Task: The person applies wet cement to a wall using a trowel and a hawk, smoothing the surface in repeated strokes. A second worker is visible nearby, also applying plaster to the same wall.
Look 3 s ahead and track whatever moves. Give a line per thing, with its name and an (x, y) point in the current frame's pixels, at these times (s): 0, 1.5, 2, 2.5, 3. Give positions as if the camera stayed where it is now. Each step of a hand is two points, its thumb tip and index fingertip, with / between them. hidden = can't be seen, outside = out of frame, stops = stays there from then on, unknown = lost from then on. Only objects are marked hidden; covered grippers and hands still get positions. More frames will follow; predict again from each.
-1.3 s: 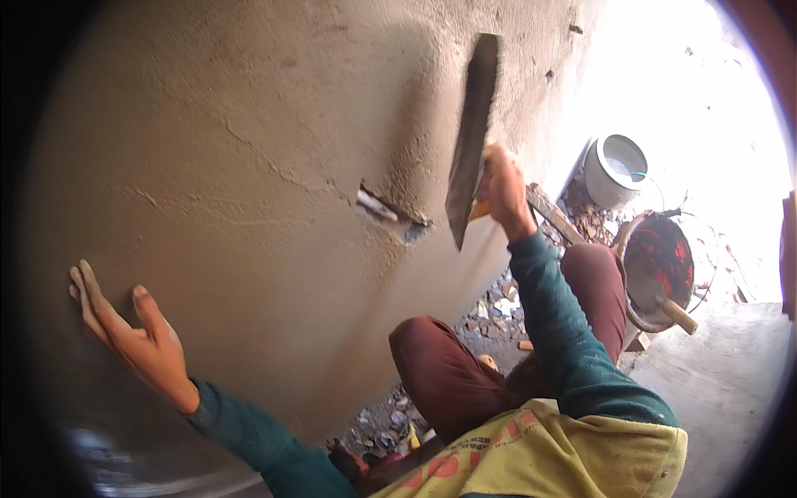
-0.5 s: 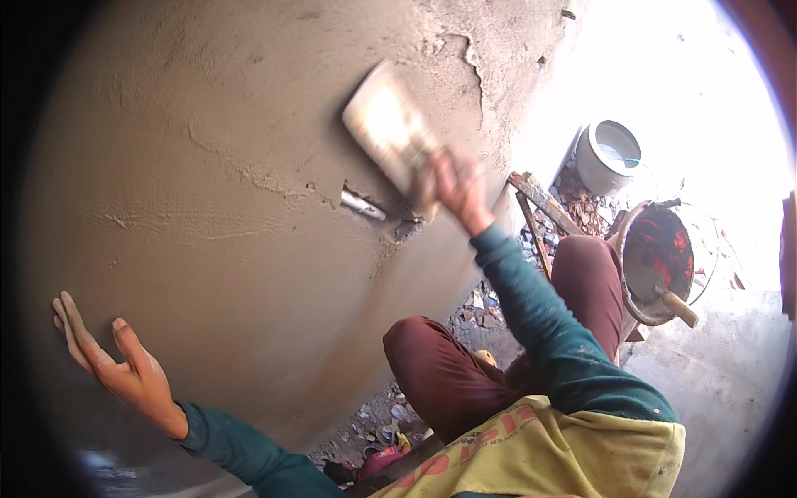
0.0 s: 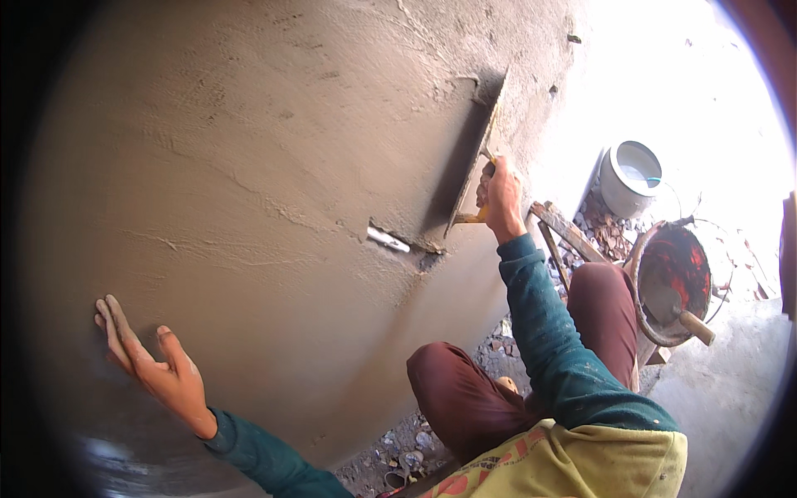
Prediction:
rectangular steel plastering trowel with yellow handle: (479, 152) (355, 156) (202, 126) (335, 148) (342, 136)
right hand: (498, 157)/(488, 175) (418, 119)/(439, 128) (219, 46)/(211, 28) (371, 113)/(362, 104) (384, 94)/(386, 79)

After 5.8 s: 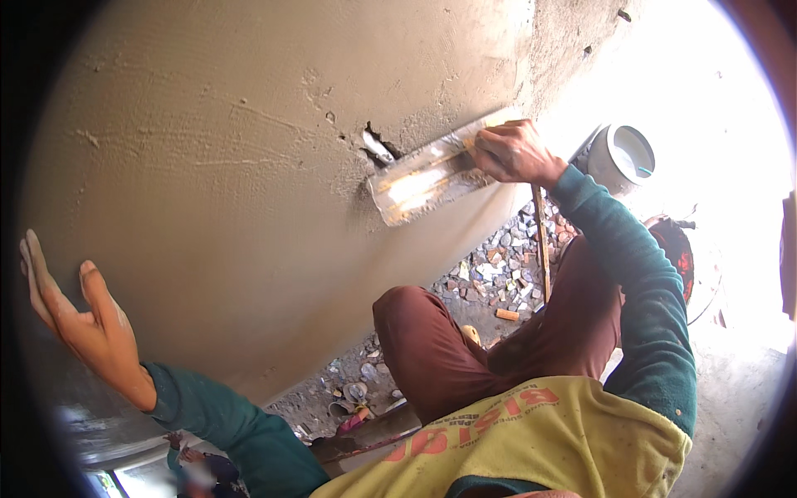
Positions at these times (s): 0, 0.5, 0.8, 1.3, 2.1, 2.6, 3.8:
rectangular steel plastering trowel with yellow handle: (446, 168) (493, 97) (475, 92) (523, 112) (546, 28) (422, 112) (517, 103)
left hand: (70, 265)/(35, 237) (145, 279)/(113, 249) (289, 269)/(264, 234) (309, 268)/(289, 242) (344, 252)/(344, 225) (349, 244)/(349, 219) (344, 251)/(346, 224)
right hand: (475, 147)/(483, 143) (520, 82)/(515, 105) (480, 107)/(479, 125) (508, 137)/(508, 134) (536, 34)/(555, 39) (439, 154)/(456, 148) (503, 131)/(508, 133)

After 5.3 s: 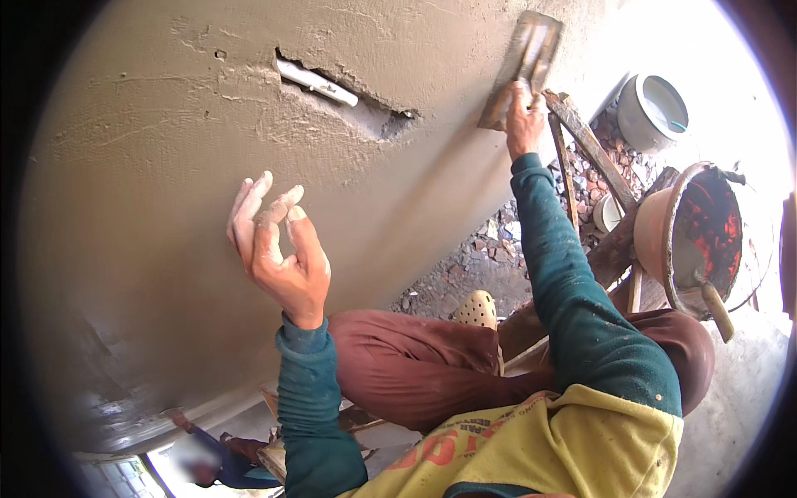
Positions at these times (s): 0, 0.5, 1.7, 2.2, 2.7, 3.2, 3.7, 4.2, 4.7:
rectangular steel plastering trowel with yellow handle: (523, 72) (500, 73) (439, 92) (517, 58) (484, 58) (505, 115) (340, 38) (530, 58) (414, 130)
left hand: (293, 212)/(296, 191) (297, 202)/(299, 182) (301, 224)/(303, 210) (299, 217)/(300, 201) (291, 241)/(295, 222) (302, 235)/(306, 219) (313, 219)/(315, 200) (300, 198)/(286, 158) (296, 190)/(285, 156)
right hand: (514, 84)/(521, 94) (499, 92)/(508, 97) (464, 100)/(446, 114) (533, 61)/(507, 64) (496, 78)/(494, 84) (514, 123)/(505, 129) (409, 53)/(400, 67) (549, 73)/(542, 79) (458, 130)/(463, 131)

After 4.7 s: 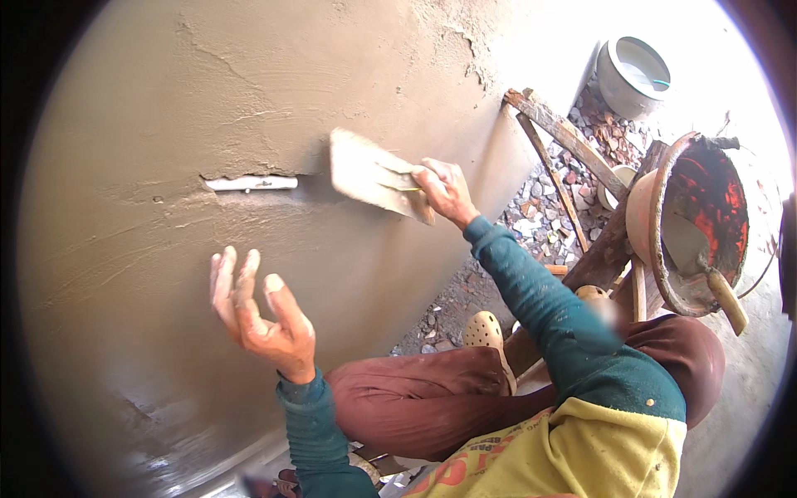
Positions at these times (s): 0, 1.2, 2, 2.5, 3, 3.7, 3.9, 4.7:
rectangular steel plastering trowel with yellow handle: (380, 177) (318, 39) (129, 155) (443, 47) (380, 51) (400, 57) (220, 67) (393, 86)
left hand: (265, 284)/(249, 258) (272, 290)/(265, 273) (218, 328)/(182, 329) (224, 327)/(190, 326) (272, 271)/(247, 245) (286, 256)/(260, 230) (282, 258)/(258, 236) (283, 274)/(264, 246)
right hand: (422, 167)/(429, 166) (376, 55)/(384, 57) (186, 157)/(221, 147) (469, 47)/(463, 77) (427, 73)/(418, 56) (425, 65)/(412, 76) (288, 83)/(292, 71) (416, 95)/(412, 101)

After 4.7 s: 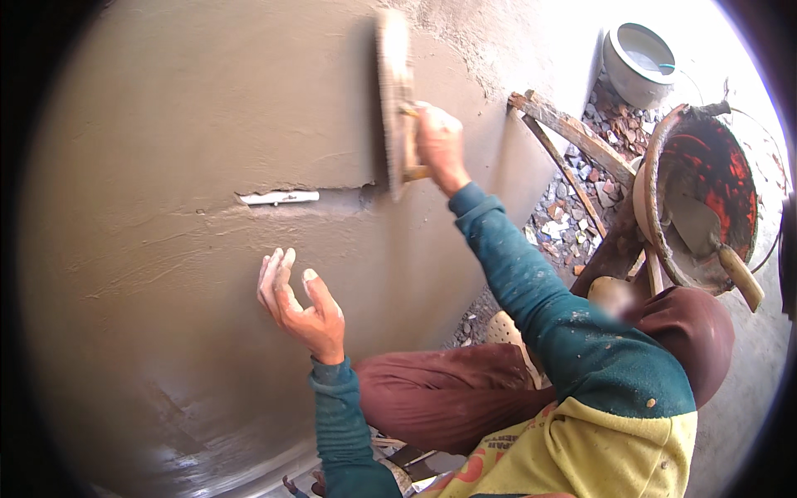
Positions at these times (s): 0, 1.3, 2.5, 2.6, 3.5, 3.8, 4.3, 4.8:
rectangular steel plastering trowel with yellow handle: (396, 105) (489, 125) (484, 131) (474, 121) (409, 115) (395, 160) (449, 146) (193, 188)
left hand: (308, 274)/(290, 250) (339, 259)/(330, 237) (332, 284)/(333, 273) (331, 287)/(331, 276) (289, 315)/(281, 298) (279, 315)/(266, 298) (290, 318)/(279, 304) (293, 311)/(286, 301)
right hand: (417, 110)/(416, 116) (498, 126)/(490, 135) (498, 130)/(493, 142) (489, 120)/(485, 134) (428, 135)/(425, 144) (425, 177)/(424, 184) (468, 142)/(461, 163) (210, 153)/(220, 166)

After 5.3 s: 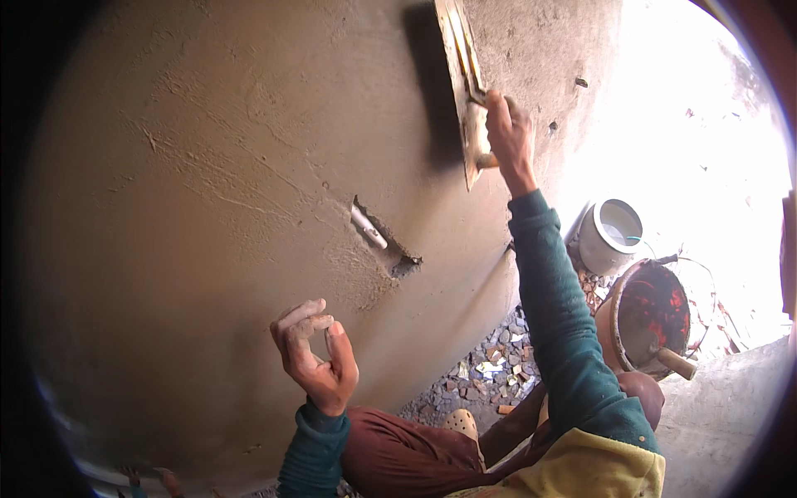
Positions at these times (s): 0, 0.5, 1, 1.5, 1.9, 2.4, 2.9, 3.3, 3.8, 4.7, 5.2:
rectangular steel plastering trowel with yellow handle: (464, 90) (474, 158) (305, 113) (400, 104) (453, 288) (476, 319) (454, 305) (436, 275) (487, 255) (552, 211) (458, 309)
left hand: (329, 327)/(325, 325) (333, 314)/(331, 307) (332, 308)/(330, 301) (264, 324)/(249, 325) (326, 372)/(325, 374) (469, 387)/(482, 380) (460, 395)/(466, 394) (456, 394)/(461, 395) (417, 396)/(418, 394) (375, 448)/(377, 447) (375, 402)/(373, 392)
right hand: (491, 96)/(488, 113) (480, 167)/(471, 187) (350, 117)/(349, 132) (399, 46)/(423, 91) (496, 291)/(503, 281) (497, 338)/(490, 321) (463, 312)/(464, 305) (446, 283)/(451, 273) (486, 282)/(485, 290) (540, 218)/(538, 216) (461, 314)/(461, 304)

